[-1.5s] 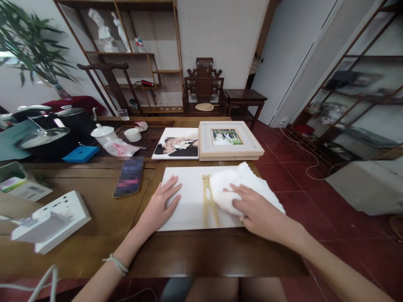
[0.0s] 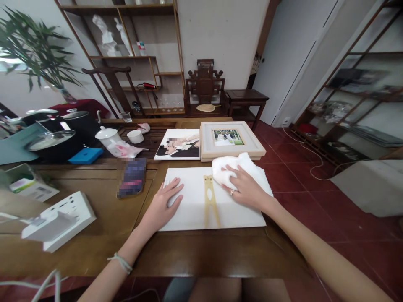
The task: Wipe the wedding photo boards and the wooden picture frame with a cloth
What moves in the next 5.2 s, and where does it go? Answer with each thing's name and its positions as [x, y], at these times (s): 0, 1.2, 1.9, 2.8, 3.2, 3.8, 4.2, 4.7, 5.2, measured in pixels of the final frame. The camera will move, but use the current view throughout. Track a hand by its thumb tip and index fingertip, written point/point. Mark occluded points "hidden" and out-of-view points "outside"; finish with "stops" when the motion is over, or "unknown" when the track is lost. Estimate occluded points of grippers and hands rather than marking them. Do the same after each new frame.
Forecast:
white fluffy cloth: [239, 172] [230, 222] [212, 196] [211, 213] [201, 176] [199, 162] [190, 173] [242, 172] [236, 185]
left hand: [182, 197]/[184, 186] [182, 196]/[185, 186] [180, 195]/[185, 184] [178, 194]/[184, 184] [172, 191]/[175, 175] [179, 194]/[184, 189] [177, 193]/[181, 197] [179, 195]/[184, 187] [182, 196]/[185, 185]
right hand: [227, 186]/[226, 187] [230, 261]/[217, 261] [201, 226]/[196, 218] [203, 252]/[198, 242] [191, 198]/[183, 189] [213, 177]/[204, 177] [182, 184]/[176, 187] [248, 192]/[241, 191] [234, 208]/[236, 211]

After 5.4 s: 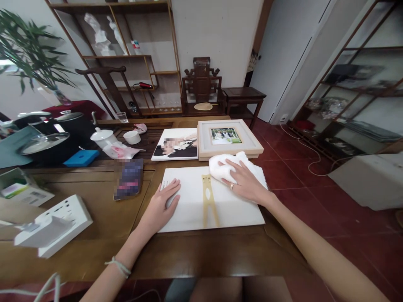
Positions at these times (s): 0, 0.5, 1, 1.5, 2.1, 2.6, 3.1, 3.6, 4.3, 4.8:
white fluffy cloth: [236, 170] [245, 215] [233, 178] [232, 188] [217, 219] [210, 173] [204, 187] [207, 212] [190, 191] [194, 172]
left hand: [180, 197]/[183, 186] [180, 197]/[184, 186] [180, 196]/[184, 186] [180, 197]/[184, 186] [179, 197]/[183, 186] [180, 196]/[184, 186] [177, 195]/[181, 185] [174, 194]/[181, 184] [160, 187]/[164, 174] [177, 192]/[182, 189]
right hand: [223, 181]/[221, 179] [250, 237]/[248, 240] [233, 202]/[224, 202] [229, 208]/[219, 207] [213, 257]/[210, 252] [202, 195]/[196, 189] [205, 212]/[199, 209] [197, 251]/[192, 244] [177, 223]/[172, 214] [204, 188]/[195, 183]

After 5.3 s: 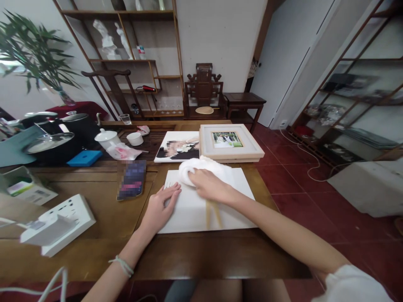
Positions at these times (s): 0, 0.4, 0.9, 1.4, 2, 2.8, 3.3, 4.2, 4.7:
white fluffy cloth: [203, 172] [236, 178] [243, 187] [249, 204] [241, 178] [240, 177] [239, 202] [221, 185] [212, 223]
left hand: [179, 193]/[184, 192] [182, 196]/[184, 187] [188, 202]/[184, 185] [188, 202]/[184, 186] [188, 201]/[184, 185] [184, 198]/[184, 186] stops
right hand: [202, 183]/[191, 182] [238, 200]/[231, 199] [236, 209]/[239, 211] [252, 234]/[246, 238] [229, 194]/[235, 197] [227, 189]/[231, 191] [229, 228]/[236, 228] [207, 205]/[210, 202] [202, 264]/[197, 252]

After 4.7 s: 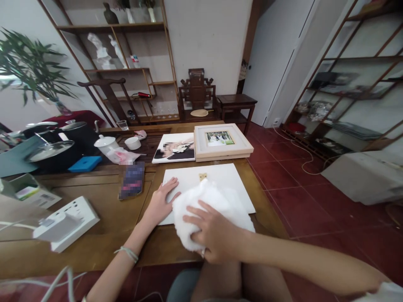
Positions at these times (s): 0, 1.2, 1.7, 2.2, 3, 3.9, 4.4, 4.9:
white fluffy cloth: [207, 213] [192, 177] [199, 182] [196, 170] [232, 170] [231, 177] [227, 182] [214, 206]
left hand: [179, 194]/[181, 183] [165, 185]/[166, 172] [175, 189]/[178, 186] [175, 190]/[178, 188] [185, 196]/[181, 184] [185, 196]/[179, 184] [180, 194]/[180, 185] [179, 194]/[180, 185]
right hand: [198, 248]/[194, 239] [177, 198]/[176, 188] [202, 199]/[194, 197] [190, 181]/[185, 178] [222, 187]/[222, 187] [226, 197]/[221, 196] [215, 196]/[215, 195] [212, 239]/[208, 235]

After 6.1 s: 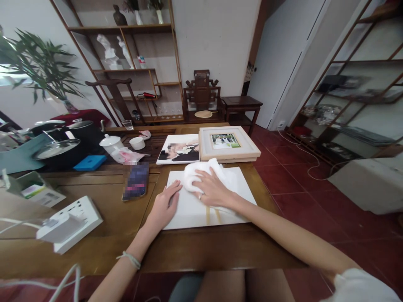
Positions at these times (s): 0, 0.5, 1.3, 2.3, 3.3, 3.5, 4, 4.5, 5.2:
white fluffy cloth: [205, 175] [202, 188] [206, 183] [235, 176] [231, 178] [235, 204] [219, 176] [212, 188] [202, 193]
right hand: [193, 195]/[189, 189] [196, 210]/[190, 204] [193, 194]/[194, 192] [225, 191]/[226, 190] [225, 194]/[220, 193] [237, 229]/[229, 230] [214, 187]/[210, 184] [216, 210]/[211, 209] [204, 218]/[196, 214]

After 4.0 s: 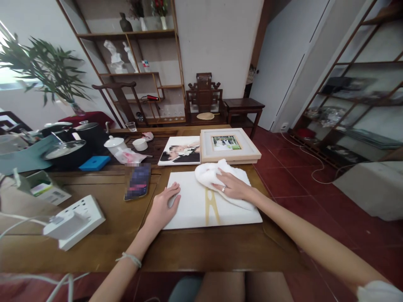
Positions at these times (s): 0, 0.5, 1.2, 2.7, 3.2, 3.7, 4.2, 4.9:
white fluffy cloth: [219, 177] [211, 189] [201, 194] [207, 180] [217, 176] [242, 200] [232, 177] [230, 193]
right hand: [214, 188]/[210, 185] [216, 211]/[210, 210] [203, 219]/[196, 215] [200, 190]/[201, 190] [208, 179]/[208, 180] [245, 224]/[241, 228] [216, 181]/[213, 178] [228, 208]/[223, 205]

